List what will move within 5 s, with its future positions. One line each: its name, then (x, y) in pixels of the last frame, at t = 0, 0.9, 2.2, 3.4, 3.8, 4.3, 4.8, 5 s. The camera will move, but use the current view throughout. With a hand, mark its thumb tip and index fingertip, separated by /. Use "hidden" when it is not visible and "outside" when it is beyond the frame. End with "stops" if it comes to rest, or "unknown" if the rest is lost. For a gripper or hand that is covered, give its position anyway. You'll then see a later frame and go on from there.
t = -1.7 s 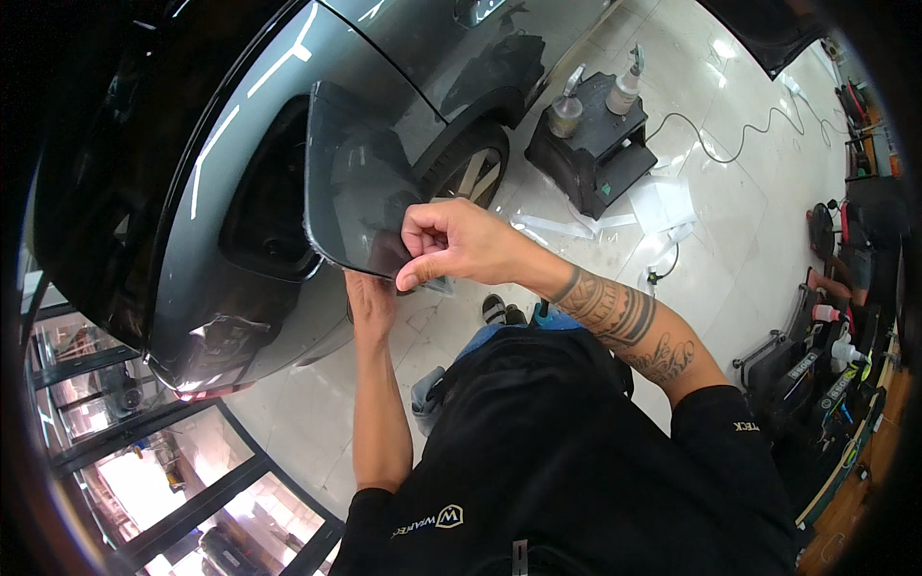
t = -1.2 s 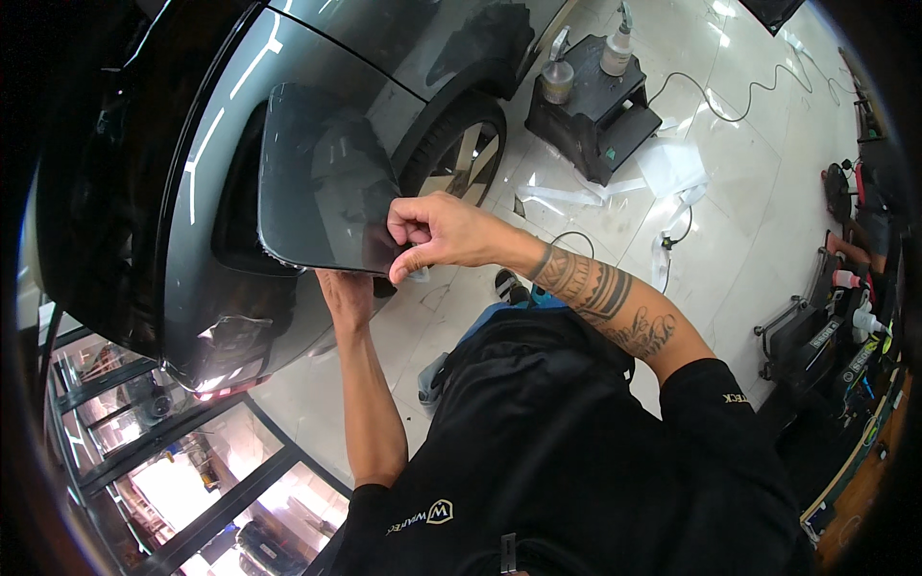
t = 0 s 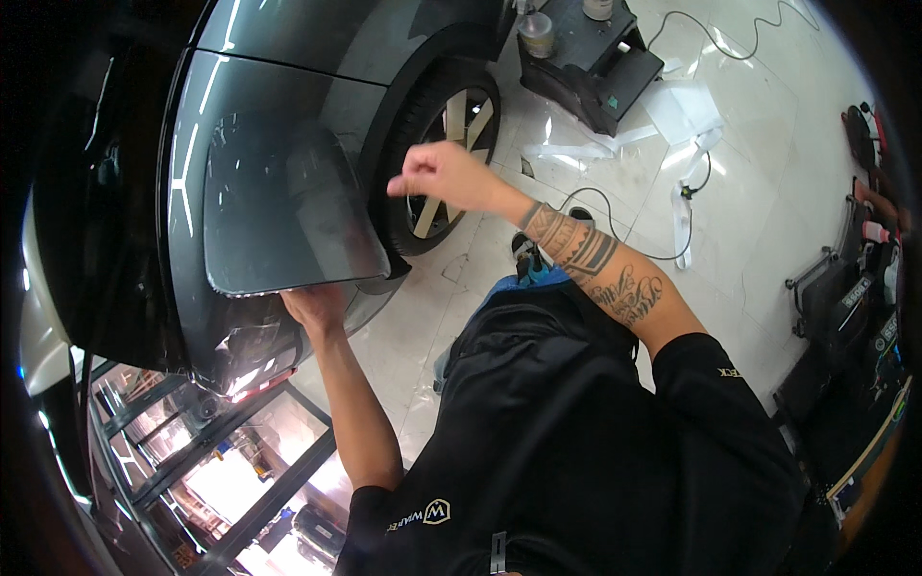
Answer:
gray car charging port flap: (285, 210) (294, 201) (316, 145) (316, 145) (316, 145) (316, 145) (329, 146) (329, 146)
gray-blue microfiber cloth: (441, 370) hidden (390, 399) (603, 214) (573, 188) (577, 192) (575, 195) (568, 191)
left hand: (278, 266)/(285, 238) (267, 264)/(273, 226) (372, 425)/(370, 393) (594, 229)/(569, 223) (507, 218)/(512, 217) (424, 204)/(436, 192) stops
right hand: (391, 191)/(415, 188) (421, 272)/(424, 222) (423, 352)/(423, 349) (628, 233)/(611, 197) (569, 212)/(584, 180) (577, 205)/(580, 181) (574, 208)/(577, 186) (568, 207)/(567, 182)

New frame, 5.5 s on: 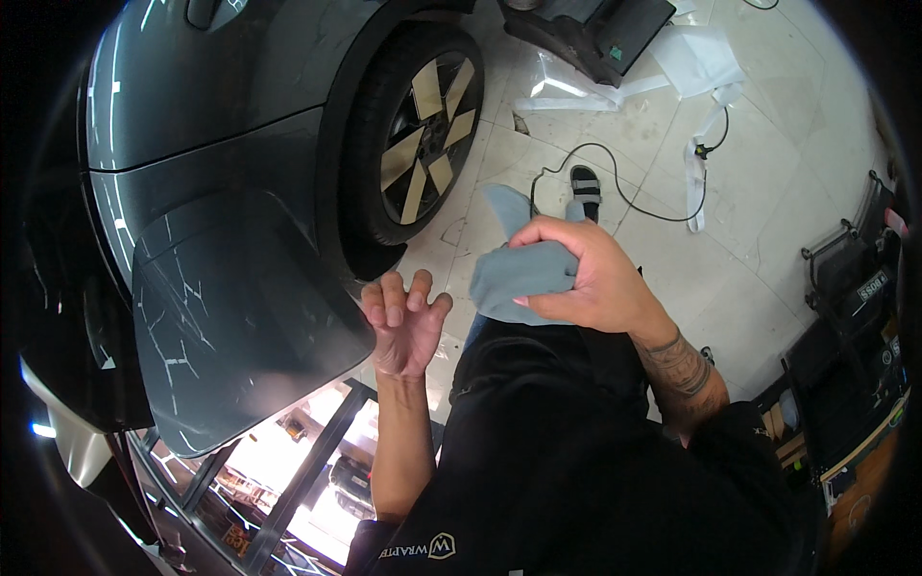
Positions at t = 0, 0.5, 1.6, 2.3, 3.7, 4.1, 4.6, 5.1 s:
gray car charging port flap: (242, 320) (242, 318) (245, 311) (244, 314) (237, 233) stops
gray-blue microfiber cloth: (521, 276) (454, 213) (382, 230) (483, 317) (394, 464) (458, 412) (453, 392) (394, 415)
left hand: (370, 324)/(378, 328) (381, 310)/(389, 267) (312, 341)/(309, 306) (319, 321)/(311, 299) (400, 453)/(403, 434) (462, 384)/(459, 366) (459, 364)/(461, 360) (370, 355)/(371, 336)
right hand: (524, 305)/(519, 258) (435, 289)/(401, 275) (388, 197)/(399, 171) (443, 259)/(462, 239) (517, 270)/(520, 266) (522, 253)/(535, 236) (520, 266)/(524, 253) (541, 248)/(551, 232)

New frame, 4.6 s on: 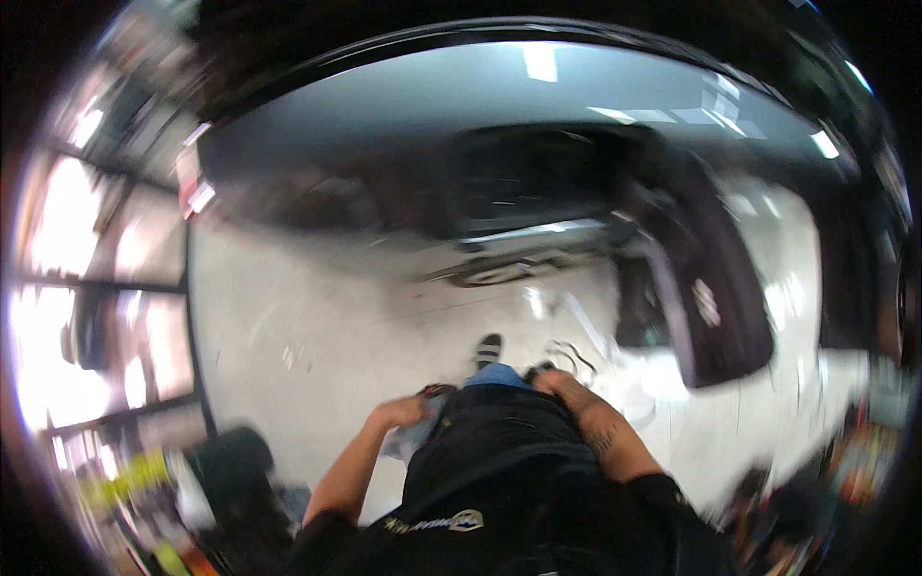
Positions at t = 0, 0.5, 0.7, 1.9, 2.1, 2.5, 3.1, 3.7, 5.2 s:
gray car charging port flap: (706, 281) (706, 281) (706, 281) (522, 187) (519, 183) (518, 186) (519, 184) (519, 181) (530, 194)
gray-blue microfiber cloth: (411, 432) (475, 422) hidden hidden hidden hidden hidden hidden hidden
teal Makita heat gun: hidden hidden (581, 377) (719, 364) (714, 347) (686, 339) (660, 352) (677, 344) (651, 371)
left hand: (434, 416)/(424, 412) (530, 365)/(531, 353) (681, 328)/(668, 315) (462, 227)/(481, 212) (460, 220)/(479, 204) (465, 218)/(484, 205) (463, 217)/(486, 204) (464, 219)/(485, 208) (474, 257)/(481, 229)
right hand: (542, 398)/(540, 392) (554, 399)/(560, 396) (593, 397)/(598, 391) (710, 406)/(685, 373) (699, 383)/(675, 348) (675, 371)/(650, 342) (654, 395)/(625, 371) (668, 381)/(636, 353) (655, 421)/(620, 402)

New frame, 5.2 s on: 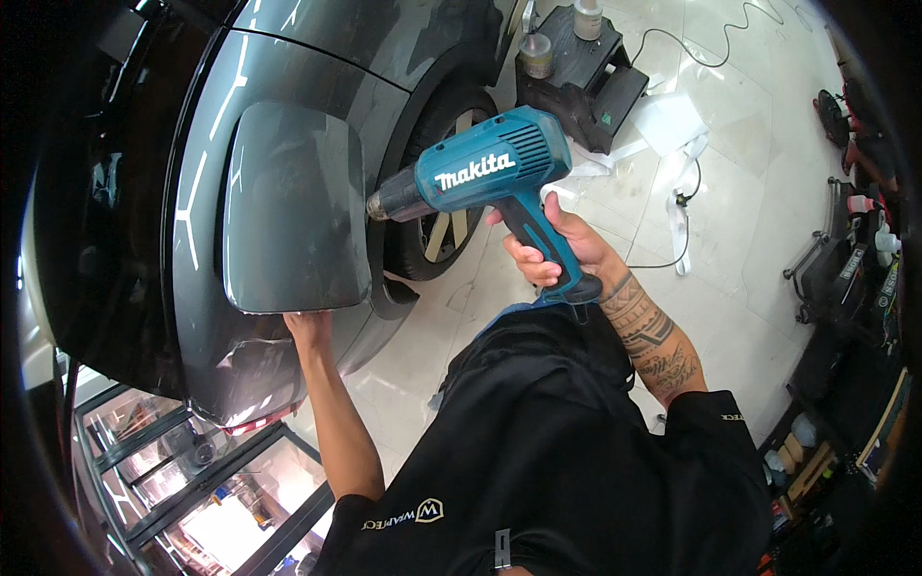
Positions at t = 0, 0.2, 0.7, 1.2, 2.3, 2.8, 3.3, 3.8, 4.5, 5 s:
gray car charging port flap: (295, 210) (296, 217) (345, 156) (368, 82) (368, 82) (368, 82) (368, 82) (389, 73) (327, 279) (335, 318)
teal Makita heat gun: (486, 166) (479, 113) (535, 99) (404, 272) (338, 292) (359, 320) (401, 347) (615, 183) (568, 47) (551, 31)
left hand: (306, 284)/(297, 265) (320, 290)/(299, 273) (390, 196)/(402, 196) (486, 345)/(498, 291) (446, 415)/(452, 385) (447, 414)/(455, 383) (411, 381)/(422, 365) (427, 123)/(403, 102) (390, 320)/(381, 329) (354, 397)/(356, 387)
right hand: (555, 189)/(492, 224) (552, 151)/(488, 183) (588, 153)/(576, 154) (499, 264)/(478, 224) (420, 274)/(408, 226) (452, 303)/(442, 254) (506, 343)/(502, 282) (662, 240)/(660, 206) (593, 63)/(582, 59) (578, 58)/(569, 50)

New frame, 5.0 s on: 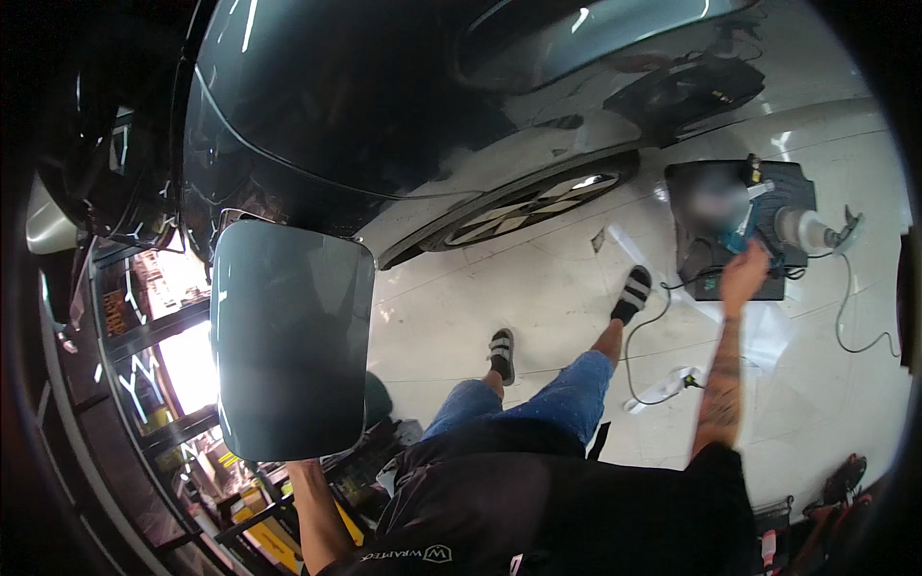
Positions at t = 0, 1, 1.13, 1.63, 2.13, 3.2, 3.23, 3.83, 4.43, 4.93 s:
gray car charging port flap: (292, 340) (345, 301) (337, 304) (353, 291) (354, 289) (317, 294) (318, 294) (305, 296) (314, 286) (316, 285)
teal Makita heat gun: (743, 225) (712, 267) stops
left hand: (276, 412)/(286, 388) (317, 372)/(315, 345) (304, 383)/(305, 354) (306, 374)/(311, 350) (307, 368)/(312, 376) (298, 364)/(296, 341) (298, 364)/(295, 339) (285, 358)/(288, 329) (290, 349)/(291, 313) (290, 344)/(297, 307)
right hand: (737, 256)/(742, 238) (374, 260)/(408, 223) (372, 256)/(406, 221) (391, 240)/(440, 222) (399, 236)/(403, 230) (369, 266)/(370, 257) (368, 268)/(370, 256) (364, 281)/(384, 263) (372, 298)/(381, 280) (367, 320)/(368, 294)

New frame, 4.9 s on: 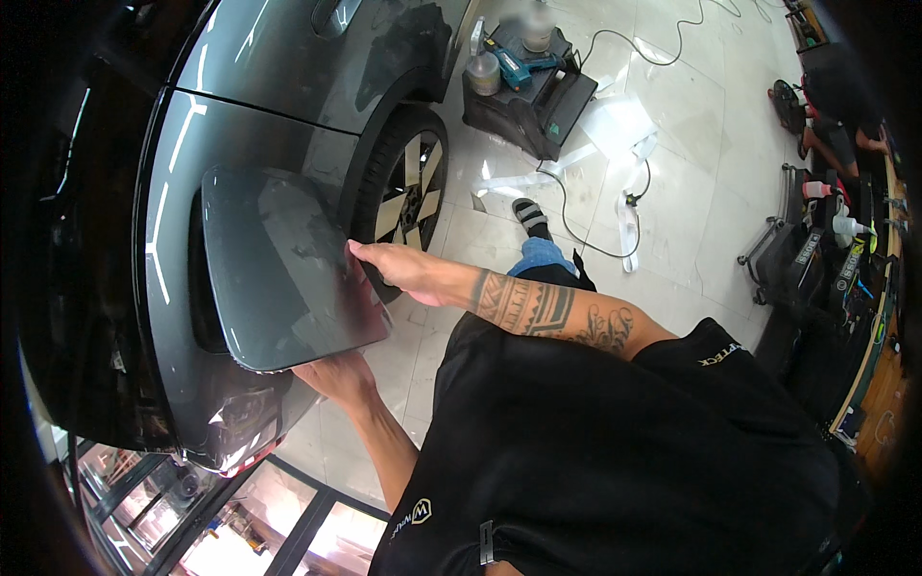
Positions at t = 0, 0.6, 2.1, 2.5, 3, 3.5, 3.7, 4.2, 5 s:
gray car charging port flap: (288, 271) (288, 280) (277, 289) stops
left hand: (297, 336)/(283, 310) (300, 336)/(282, 312) (267, 384)/(265, 357) (271, 383)/(266, 357) (259, 384)/(263, 353) (270, 389)/(264, 366) (273, 384)/(266, 362) (292, 367)/(276, 353) (269, 366)/(270, 338)
right hand: (350, 246)/(340, 264) (397, 234)/(392, 236) (358, 260)/(325, 290) (343, 252)/(306, 283) (346, 230)/(293, 264) (338, 270)/(334, 205) (343, 329)/(298, 235) (368, 364)/(297, 279) (361, 317)/(305, 283)

